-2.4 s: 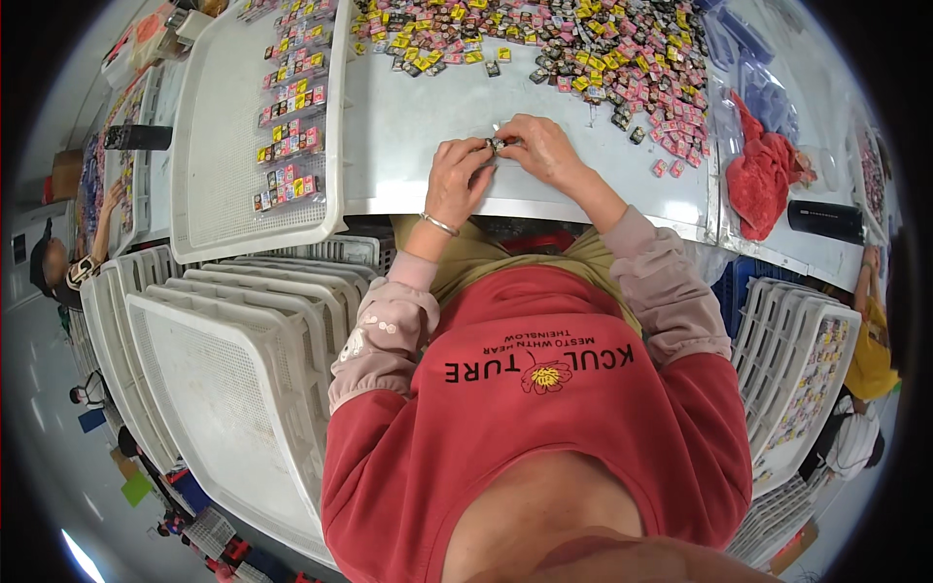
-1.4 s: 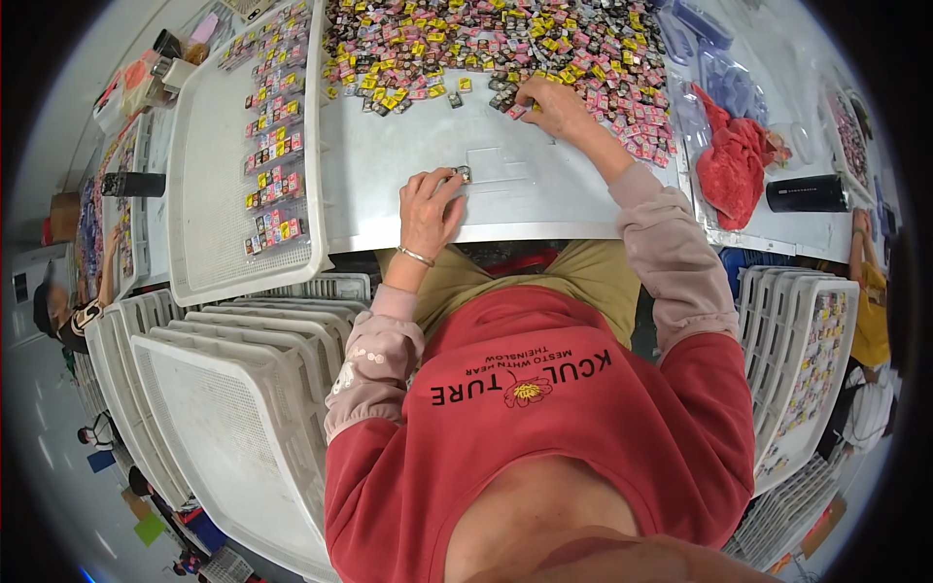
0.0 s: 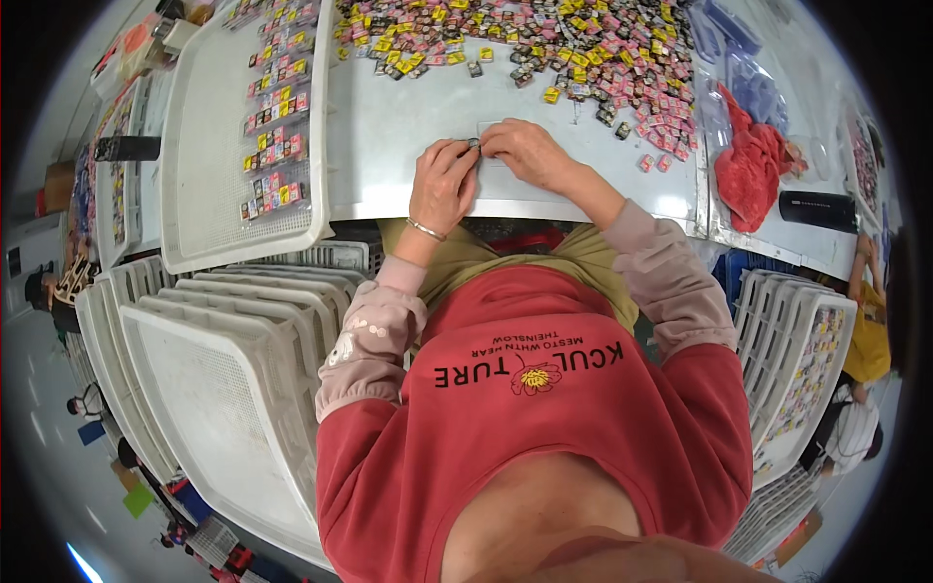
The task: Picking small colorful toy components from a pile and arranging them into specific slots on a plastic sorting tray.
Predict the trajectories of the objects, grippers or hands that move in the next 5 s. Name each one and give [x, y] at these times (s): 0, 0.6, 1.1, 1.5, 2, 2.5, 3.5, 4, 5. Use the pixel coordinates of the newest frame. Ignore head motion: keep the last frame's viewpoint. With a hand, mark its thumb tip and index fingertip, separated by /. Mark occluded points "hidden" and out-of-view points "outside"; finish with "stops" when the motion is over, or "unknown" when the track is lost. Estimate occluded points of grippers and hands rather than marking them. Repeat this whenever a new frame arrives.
yellow toy tile: [551, 95] [551, 95] [551, 95] [557, 93] [557, 109] [502, 146] [504, 150] [499, 153] [490, 158]
left hand: [471, 170]/[476, 151] [470, 168]/[472, 152] [470, 168]/[471, 144] [487, 171]/[488, 143] [479, 174]/[491, 150] [479, 177]/[486, 152] [493, 172]/[494, 148] [483, 177]/[488, 152] [493, 177]/[490, 148]
right hand: [492, 154]/[488, 153] [493, 140]/[496, 132] [488, 144]/[484, 139] [547, 101]/[548, 83] [548, 116]/[551, 99] [508, 147]/[499, 130] [622, 86]/[618, 72] [584, 91]/[583, 77] [508, 142]/[506, 133]

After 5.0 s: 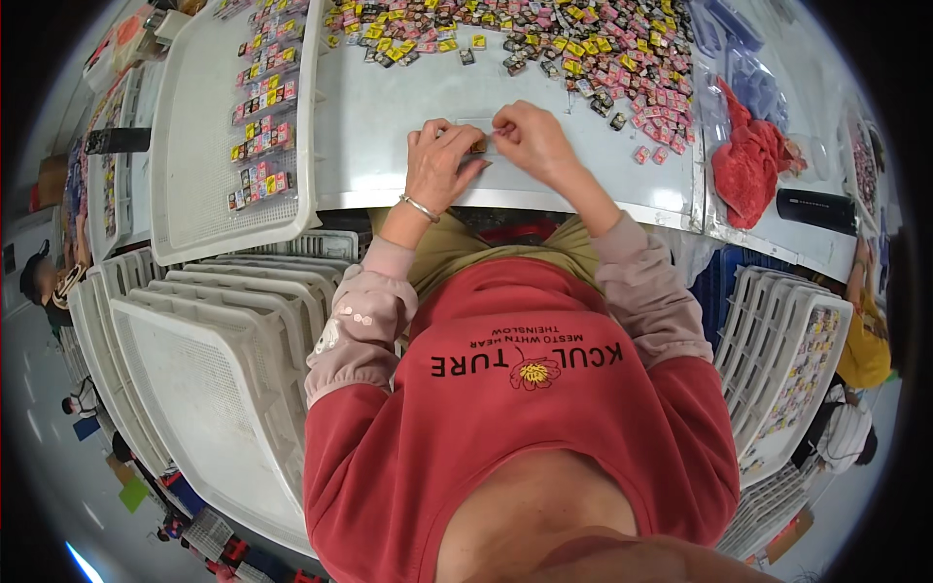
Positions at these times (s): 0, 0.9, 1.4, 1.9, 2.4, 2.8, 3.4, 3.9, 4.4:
pink toy tile: [503, 131] [486, 145] [483, 144] [487, 144] [492, 144] [484, 143] hidden hidden hidden
pale blue toy tile: hidden [590, 75] [533, 106] [487, 143] [499, 143] [496, 143] hidden hidden hidden
black toy tile: hidden hidden hidden [601, 107] [601, 105] [551, 125] [509, 143] stops
left hand: [484, 166]/[482, 137] [480, 173]/[479, 140] [469, 161]/[470, 132] [481, 167]/[487, 143] [465, 159]/[468, 136] [476, 159]/[477, 134] [494, 169]/[500, 149] stops
right hand: [501, 131]/[499, 122] [597, 78]/[594, 69] [534, 111]/[530, 101] [499, 146]/[498, 141] [604, 116]/[600, 90] [550, 135]/[560, 115] [512, 156]/[518, 141] [504, 148]/[508, 146] [565, 126]/[571, 106]

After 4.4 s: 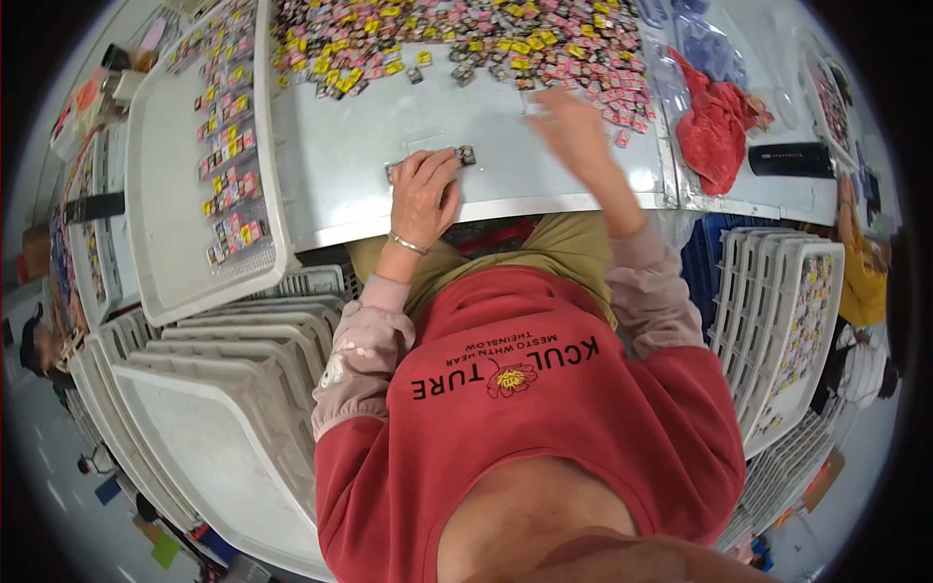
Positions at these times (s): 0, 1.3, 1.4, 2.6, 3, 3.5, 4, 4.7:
pink toy tile: hidden hidden hidden hidden [588, 115] [589, 116] [442, 138] [425, 143]
left hand: [454, 184]/[459, 161] [454, 180]/[461, 157] [454, 181]/[461, 157] [456, 182]/[461, 159] [459, 184]/[464, 153] [444, 179]/[441, 147] [415, 187]/[410, 163] [420, 190]/[418, 165]
right hand: [524, 128]/[528, 107] [473, 165]/[465, 146] [474, 165]/[461, 146] [475, 160]/[469, 155] [482, 160]/[472, 151] [579, 119]/[594, 112] [445, 140]/[433, 124] [431, 162]/[413, 151]

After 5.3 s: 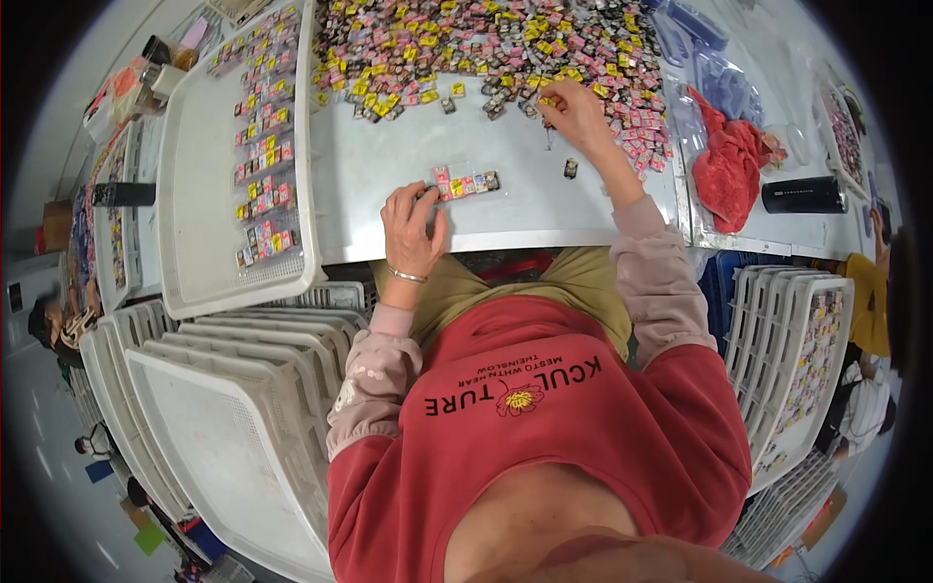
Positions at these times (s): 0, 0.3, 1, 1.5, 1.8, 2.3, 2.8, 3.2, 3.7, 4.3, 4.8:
clear plastic slotted tray: [458, 184] [461, 181] [458, 183] [458, 180] [457, 182] [457, 185] [456, 181] [459, 180] [458, 180] [463, 184] [441, 138]
black toy tile: [434, 192] [435, 192] [436, 192] [437, 192] [434, 193] [436, 193] [435, 192] [438, 192] [434, 195] [431, 198] [412, 137]
pink toy tile: [446, 191] [450, 190] [448, 189] [448, 188] [446, 190] [447, 192] [446, 188] [448, 188] [448, 187] [442, 194] [425, 140]
yellow toy tile: [458, 188] [461, 185] [460, 188] [460, 184] [458, 186] [459, 188] [458, 185] [460, 185] [460, 184] [454, 190] [439, 142]
pink toy tile: [469, 185] [471, 183] [472, 182] [472, 181] [470, 182] [471, 185] [469, 181] [472, 181] [471, 181] [465, 188] [454, 143]
pale blue toy tile: [480, 182] [483, 180] [483, 179] [483, 178] [481, 178] [482, 182] [481, 178] [483, 178] [483, 177] [476, 184] [467, 145]
black toy tile: [491, 181] [495, 178] [495, 176] [494, 175] [492, 175] [494, 178] [494, 174] [495, 175] [494, 177] [489, 181] [483, 148]
pink toy tile: [442, 173] [442, 173] [442, 172] [442, 171] [440, 172] [442, 174] [441, 171] [443, 171] [445, 172] [448, 173] [429, 125]
yellow toy tile: [548, 102] [468, 158] [459, 163] [453, 166] [451, 168] [455, 170] [453, 167] [453, 167] [452, 168] [459, 170] [444, 124]
pale toy tile: hidden hidden hidden hidden hidden hidden [520, 40] [467, 161] [466, 164] [471, 166] [458, 126]
left hand: [439, 214]/[435, 187] [456, 210]/[445, 174] [457, 212]/[450, 177] [422, 201]/[407, 174] [426, 203]/[414, 178] [435, 204]/[430, 182] [418, 198]/[407, 174] [463, 204]/[434, 165] [464, 207]/[438, 169] [419, 190]/[407, 190] [395, 144]/[405, 137]
right hand: [543, 106]/[543, 93] [469, 153]/[460, 144] [457, 168]/[453, 166] [409, 94]/[403, 89] [435, 97]/[425, 88] [530, 27]/[527, 18] [519, 58]/[519, 47] [464, 153]/[462, 146] [487, 160]/[469, 152] [488, 167]/[494, 156] [468, 127]/[468, 130]

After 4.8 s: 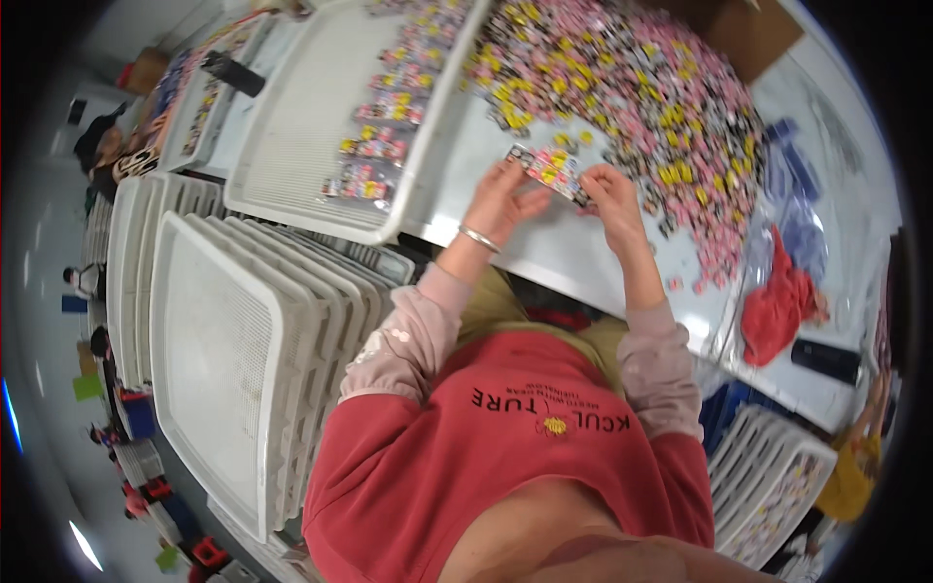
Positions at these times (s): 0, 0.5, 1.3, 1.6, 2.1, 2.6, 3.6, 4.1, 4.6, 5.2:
clear plastic slotted tray: [551, 172] [335, 37] [339, 33] [346, 23] stops
left hand: [510, 158]/[519, 157] [318, 43]/[322, 41] [327, 38]/[327, 39] [339, 27]/[333, 30] [343, 23]/[330, 29] [408, 13]/outside [367, 44]/[359, 43] [367, 35]/[359, 30] [346, 23]/[342, 23] [640, 110]/[650, 103]
right hand: [578, 174]/[576, 177] [544, 207]/[543, 189] [552, 232]/[551, 204] [557, 234]/[560, 204] [554, 234]/[558, 203] [556, 226]/[556, 195] [557, 216]/[550, 184] [565, 221]/[560, 189] [539, 217]/[537, 181] [746, 242]/[755, 248]

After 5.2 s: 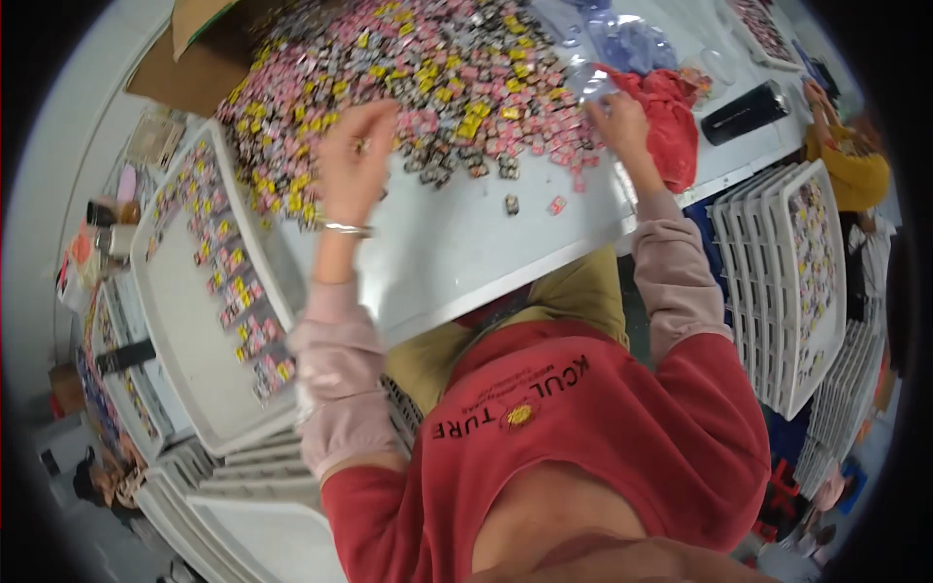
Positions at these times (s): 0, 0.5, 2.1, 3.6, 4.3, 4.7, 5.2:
clear plastic slotted tray: [589, 83] [582, 78] [577, 74] [446, 255] [428, 249] hidden hidden
black toy tile: [512, 206] [512, 206] [512, 206] [512, 206] [512, 205] [429, 242] [395, 250]
left hand: [387, 122]/[389, 106] [421, 289]/[420, 278] [419, 287]/[416, 276] [424, 289]/[408, 273] [414, 289]/[401, 278] [430, 242]/[433, 233] [409, 252]/[409, 244]
right hand: [586, 101]/[599, 97] [579, 90]/[590, 90] [580, 83]/[594, 84] [467, 251]/[460, 232] [512, 210]/[504, 194] [439, 244]/[429, 229] [402, 244]/[392, 237]

